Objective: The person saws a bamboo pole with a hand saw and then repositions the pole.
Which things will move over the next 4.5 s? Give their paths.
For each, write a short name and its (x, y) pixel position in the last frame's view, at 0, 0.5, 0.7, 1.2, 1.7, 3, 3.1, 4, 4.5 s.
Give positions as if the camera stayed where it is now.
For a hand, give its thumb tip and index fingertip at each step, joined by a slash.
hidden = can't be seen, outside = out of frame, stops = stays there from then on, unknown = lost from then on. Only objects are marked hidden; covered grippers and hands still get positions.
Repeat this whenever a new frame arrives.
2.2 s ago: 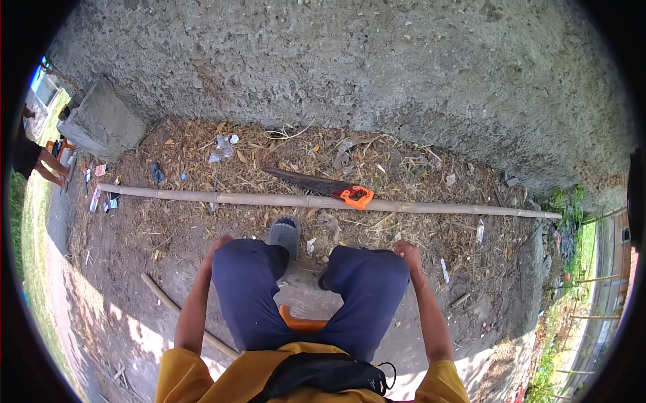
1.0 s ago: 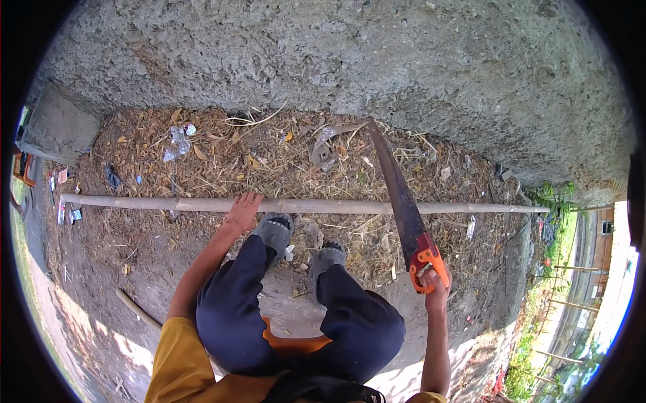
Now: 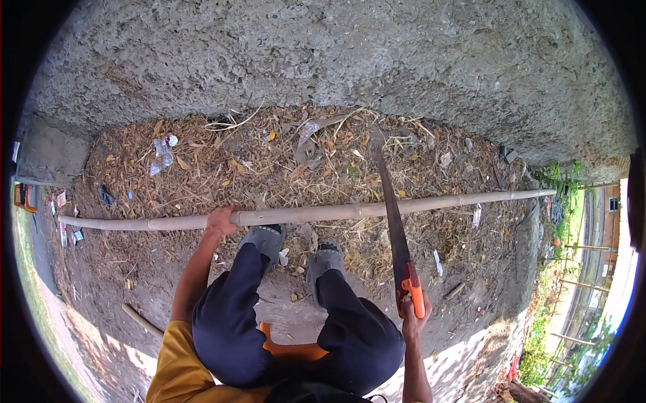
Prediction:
hand saw with orange handle: (397, 232) (390, 230) (395, 231) (437, 304) (382, 260) (345, 245) (346, 246) (342, 249) (341, 227)
long bamboo pole: (305, 215) (302, 205) (318, 204) (295, 205) (271, 226) (300, 205) stops
left hand: (232, 226)/(235, 210) (221, 216)/(217, 194) (216, 219)/(210, 194) (246, 214)/(238, 187) (238, 188)/(236, 163) (306, 209)/(308, 198) stops
right hand: (407, 294)/(409, 297) (410, 292)/(410, 291) (402, 287)/(403, 287) (457, 308)/(458, 308) (405, 274)/(400, 283) (355, 300)/(354, 291) (353, 301)/(352, 293) (351, 303)/(350, 299) (350, 286)/(349, 285)

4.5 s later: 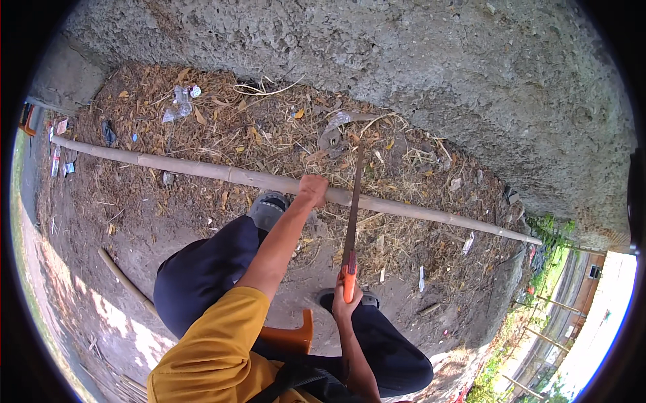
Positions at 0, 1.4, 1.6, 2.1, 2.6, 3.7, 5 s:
hand saw with orange handle: (352, 224) (352, 237) (354, 229) (351, 250) (358, 226) (367, 249) (353, 244)
right hand: (340, 282)/(340, 280) (345, 292)/(343, 291) (348, 285)/(346, 287) (344, 306)/(342, 307) (349, 290)/(347, 290) (359, 308)/(356, 305) (348, 302)/(345, 297)

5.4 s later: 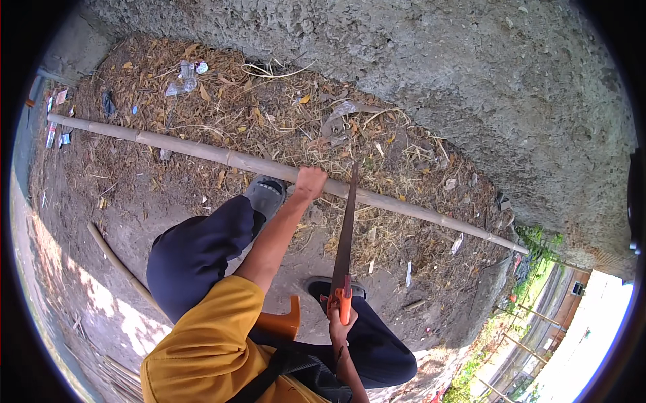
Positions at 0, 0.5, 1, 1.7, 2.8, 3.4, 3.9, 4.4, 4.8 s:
hand saw with orange handle: (345, 244) (346, 238) (345, 232) (345, 234) (350, 226) (353, 215) (340, 236) (339, 239) (334, 245)
right hand: (337, 301)/(334, 299) (333, 297)/(332, 300) (330, 290)/(330, 289) (332, 292)/(331, 298) (335, 284)/(336, 287) (339, 277)/(340, 281) (325, 295)/(327, 293) (323, 295)/(327, 299) (316, 300)/(321, 306)

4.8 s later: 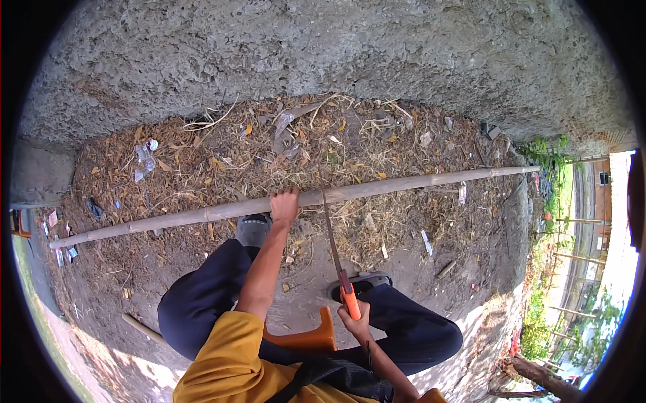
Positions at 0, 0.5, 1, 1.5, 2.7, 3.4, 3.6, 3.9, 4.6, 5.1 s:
hand saw with orange handle: (334, 248) (336, 218) (337, 218) (339, 239) (337, 243) (335, 234) (339, 215) (338, 231) (343, 240) (337, 212)
right hand: (338, 305)/(344, 310) (341, 281)/(348, 285) (342, 283)/(344, 282) (347, 296)/(350, 299) (341, 304)/(345, 304) (342, 294)/(344, 296) (345, 280)/(348, 283) (348, 295)/(350, 299) (351, 294)/(352, 297) (345, 279)/(347, 281)

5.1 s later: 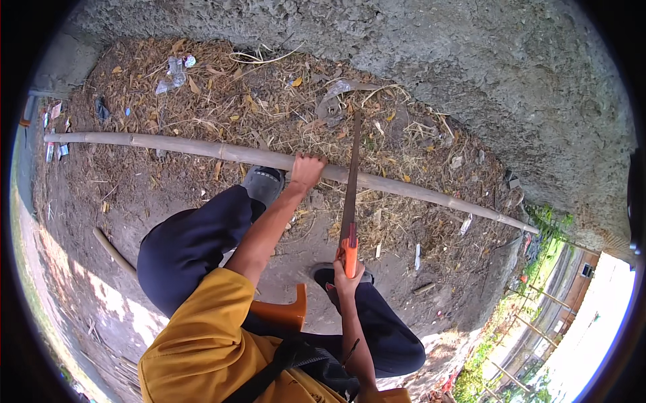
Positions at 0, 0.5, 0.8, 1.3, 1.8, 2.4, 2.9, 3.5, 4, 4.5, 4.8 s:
hand saw with orange handle: (350, 196) (353, 201) (350, 193) (392, 228) (372, 231) (366, 228) (346, 221) (348, 229) (371, 220) (345, 223) (371, 232)
long bamboo pole: (304, 166) (307, 167) (307, 166) (305, 166) (307, 166) (309, 163) (305, 165) (308, 166) (303, 168) (279, 152) (316, 159)
left hand: (315, 165)/(320, 157) (317, 164)/(320, 159) (317, 167)/(320, 161) (311, 170)/(316, 160) (311, 177)/(313, 164) (312, 168)/(319, 153) (312, 167)/(319, 156) (310, 165)/(315, 157) (308, 179)/(309, 163) (297, 161)/(297, 155) (316, 157)/(320, 154)
right hand: (335, 264)/(337, 267) (339, 265)/(341, 267) (334, 260)/(335, 264) (376, 306)/(374, 307) (362, 297)/(358, 296) (353, 296)/(351, 287) (336, 280)/(335, 277) (335, 284)/(336, 282) (353, 283)/(350, 279) (339, 275)/(342, 266) (346, 283)/(357, 273)

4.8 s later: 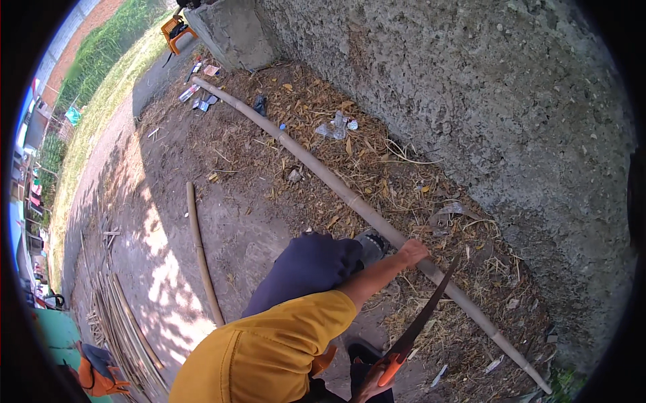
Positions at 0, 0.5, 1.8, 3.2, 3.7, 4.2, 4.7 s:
hand saw with orange handle: (419, 322) (425, 331) (410, 298) (413, 292) (420, 284) (423, 273) (424, 269)
right hand: (375, 354)/(389, 351) (378, 354)/(375, 352) (374, 343)/(372, 340) (377, 331)/(377, 328) (379, 326)/(380, 323) (384, 316)/(384, 316) (389, 315)/(386, 319)

